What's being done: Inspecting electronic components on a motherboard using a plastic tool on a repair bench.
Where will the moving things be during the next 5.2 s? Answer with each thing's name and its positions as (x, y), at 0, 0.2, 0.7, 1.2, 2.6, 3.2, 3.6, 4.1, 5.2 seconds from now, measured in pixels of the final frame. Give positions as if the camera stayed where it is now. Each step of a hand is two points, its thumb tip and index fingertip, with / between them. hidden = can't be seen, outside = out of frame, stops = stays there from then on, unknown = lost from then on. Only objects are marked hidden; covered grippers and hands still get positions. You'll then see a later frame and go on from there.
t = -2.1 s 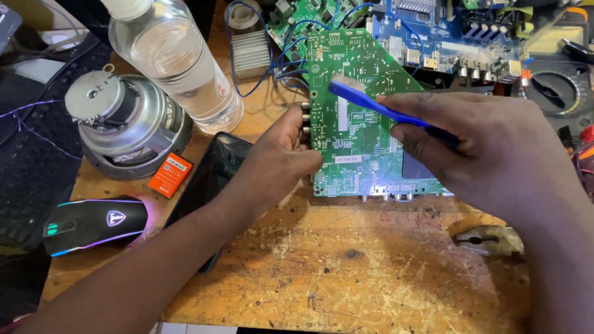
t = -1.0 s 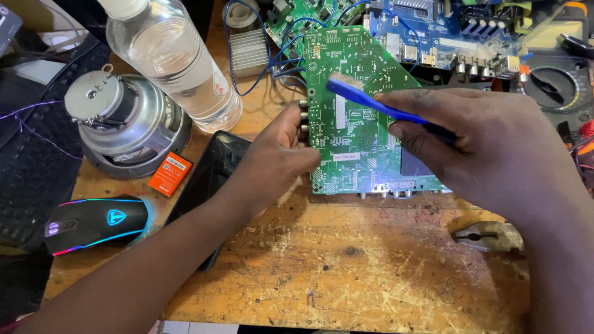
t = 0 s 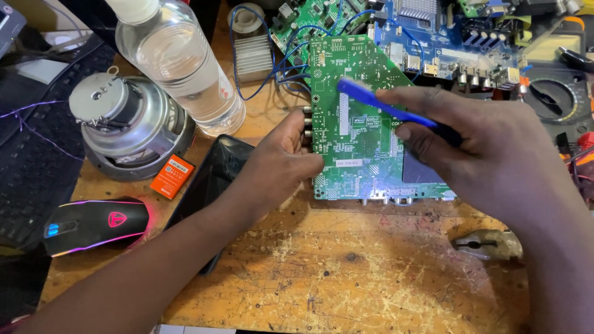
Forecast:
blue toothbrush: (399, 112) (404, 112) (416, 97) (416, 94) (426, 88) (444, 79) (449, 83) (436, 141) (418, 179)
left hand: (317, 161)/(321, 111) (316, 161)/(326, 127) (317, 161)/(327, 140) (315, 160)/(317, 144) (315, 161)/(319, 145) (315, 161)/(303, 148) (314, 161)/(306, 148) (315, 162)/(325, 120) (315, 161)/(313, 147)
right hand: (404, 138)/(388, 94) (408, 136)/(392, 93) (425, 126)/(408, 82) (435, 130)/(408, 75) (430, 116)/(418, 69) (444, 106)/(446, 63) (455, 96)/(459, 72) (441, 143)/(437, 133) (431, 185)/(418, 180)

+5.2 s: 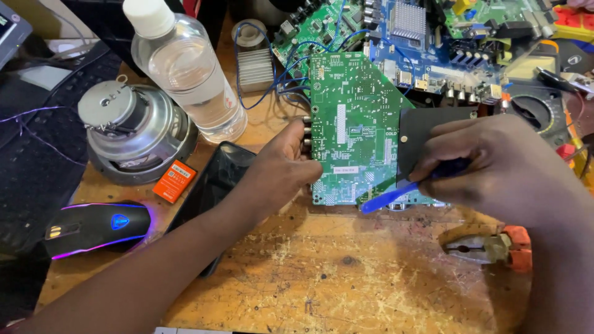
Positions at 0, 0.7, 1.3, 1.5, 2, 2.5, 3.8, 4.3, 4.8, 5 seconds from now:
blue toothbrush: (413, 186) (405, 175) (409, 170) (399, 173) (467, 86) (528, 58) (470, 114) (475, 99) (446, 105) (435, 95)
green motherboard with a diagonal edge: (373, 143) (374, 141) (375, 141) (375, 143) (381, 142) (399, 154) (354, 111) stops
left hand: (316, 167)/(315, 153) (317, 167)/(328, 147) (319, 165)/(311, 154) (320, 166)/(320, 125) (335, 164)/(338, 120) (332, 154)/(338, 156) (305, 97)/(304, 67) (305, 99)/(302, 70) (308, 121)/(298, 82) (314, 124)/(267, 93)
right hand: (425, 191)/(413, 186) (411, 183)/(407, 179) (411, 178)/(406, 172) (405, 181)/(396, 175) (459, 94)/(461, 88) (538, 54)/(482, 83) (478, 124)/(461, 113) (473, 116)/(470, 104) (442, 122)/(450, 116) (429, 110)/(438, 97)

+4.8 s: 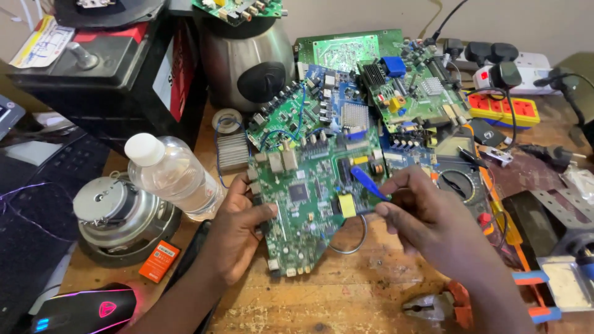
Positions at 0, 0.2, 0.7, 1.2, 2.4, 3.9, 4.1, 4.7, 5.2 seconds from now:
blue toothbrush: (381, 195) (374, 185) (369, 180) (368, 174) (391, 189) (410, 201) (404, 206) (407, 204) (396, 195)
left hand: (277, 206)/(268, 169) (282, 206)/(243, 174) (282, 206)/(241, 177) (282, 205)/(241, 175) (287, 210)/(250, 172) (287, 209)/(252, 170) (286, 210)/(249, 173) (287, 210)/(252, 171) (287, 210)/(255, 170)
right hand: (380, 209)/(386, 202) (370, 197)/(377, 186) (365, 193)/(375, 174) (365, 186)/(372, 178) (393, 199)/(402, 205) (405, 205)/(421, 214) (403, 207)/(412, 218) (404, 207)/(412, 215) (396, 200)/(395, 201)

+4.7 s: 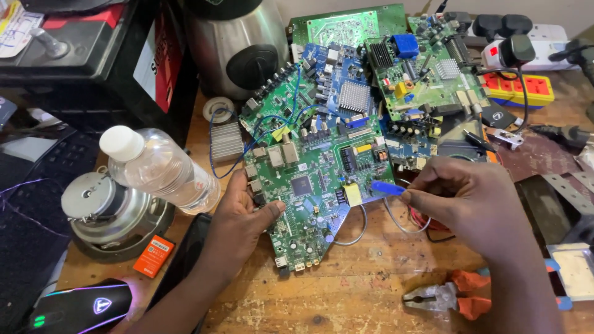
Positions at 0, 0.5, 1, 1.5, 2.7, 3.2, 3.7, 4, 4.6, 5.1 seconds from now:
blue toothbrush: (406, 193) (394, 184) (385, 182) (372, 180) (369, 203) (366, 219) (371, 225) (374, 226) (361, 220) (361, 215)
left hand: (280, 202)/(244, 162) (279, 202)/(246, 160) (280, 203)/(243, 165) (282, 202)/(247, 163) (283, 202)/(260, 160) (283, 203)/(253, 163) (282, 204)/(252, 162) (280, 204)/(246, 165) (282, 203)/(251, 161) (283, 202)/(253, 160)
right hand: (402, 196)/(411, 204) (394, 189)/(393, 190) (383, 188)/(379, 179) (378, 191)/(365, 170) (374, 214)/(375, 212) (371, 228)/(364, 224) (371, 228)/(368, 232) (377, 230)/(373, 231) (371, 227)/(365, 227) (371, 223)/(363, 211)

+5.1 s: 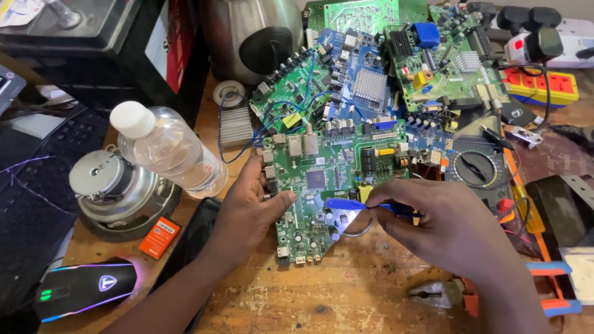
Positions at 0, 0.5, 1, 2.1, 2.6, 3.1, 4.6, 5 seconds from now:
blue toothbrush: (371, 208) (371, 190) (386, 168) (394, 167) (412, 167) (412, 168) (478, 165) (477, 165)
green motherboard with a diagonal edge: (330, 185) (331, 187) (331, 190) (334, 195) (340, 198) stops
left hand: (292, 191)/(262, 147) (292, 193)/(261, 153) (293, 193)/(278, 157) (304, 198)/(277, 191) (310, 193)/(294, 195) (308, 194)/(308, 182) (310, 194)/(310, 178) (308, 195)/(312, 174)
right hand: (381, 216)/(373, 204) (378, 200)/(360, 186) (391, 182)/(384, 166) (402, 182)/(398, 159) (425, 179)/(420, 166) (416, 180)/(414, 164) (492, 177)/(482, 170) (489, 175)/(478, 170)

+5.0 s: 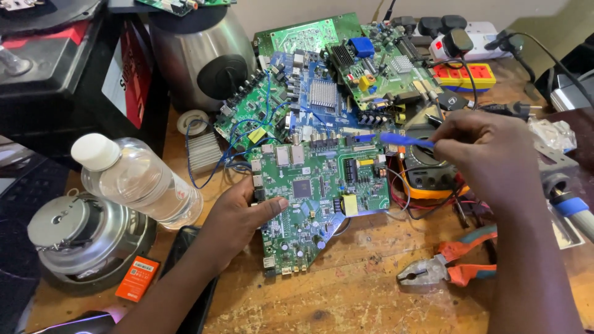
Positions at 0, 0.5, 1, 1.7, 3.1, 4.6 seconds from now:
blue toothbrush: (429, 144) (421, 147) (416, 144) (419, 157) (388, 147) (368, 178)
green motherboard with a diagonal edge: (316, 194) (318, 194) (318, 194) (318, 194) (283, 164) (284, 166)
left hand: (285, 199)/(286, 180) (288, 198)/(285, 185) (287, 198)/(285, 183) (288, 199)/(286, 185) (250, 173)/(243, 146) (250, 175)/(237, 149)
right hand: (440, 150)/(431, 148) (428, 154)/(417, 144) (428, 141)/(411, 139) (436, 149)/(415, 151) (397, 151)/(387, 144) (385, 184)/(367, 178)

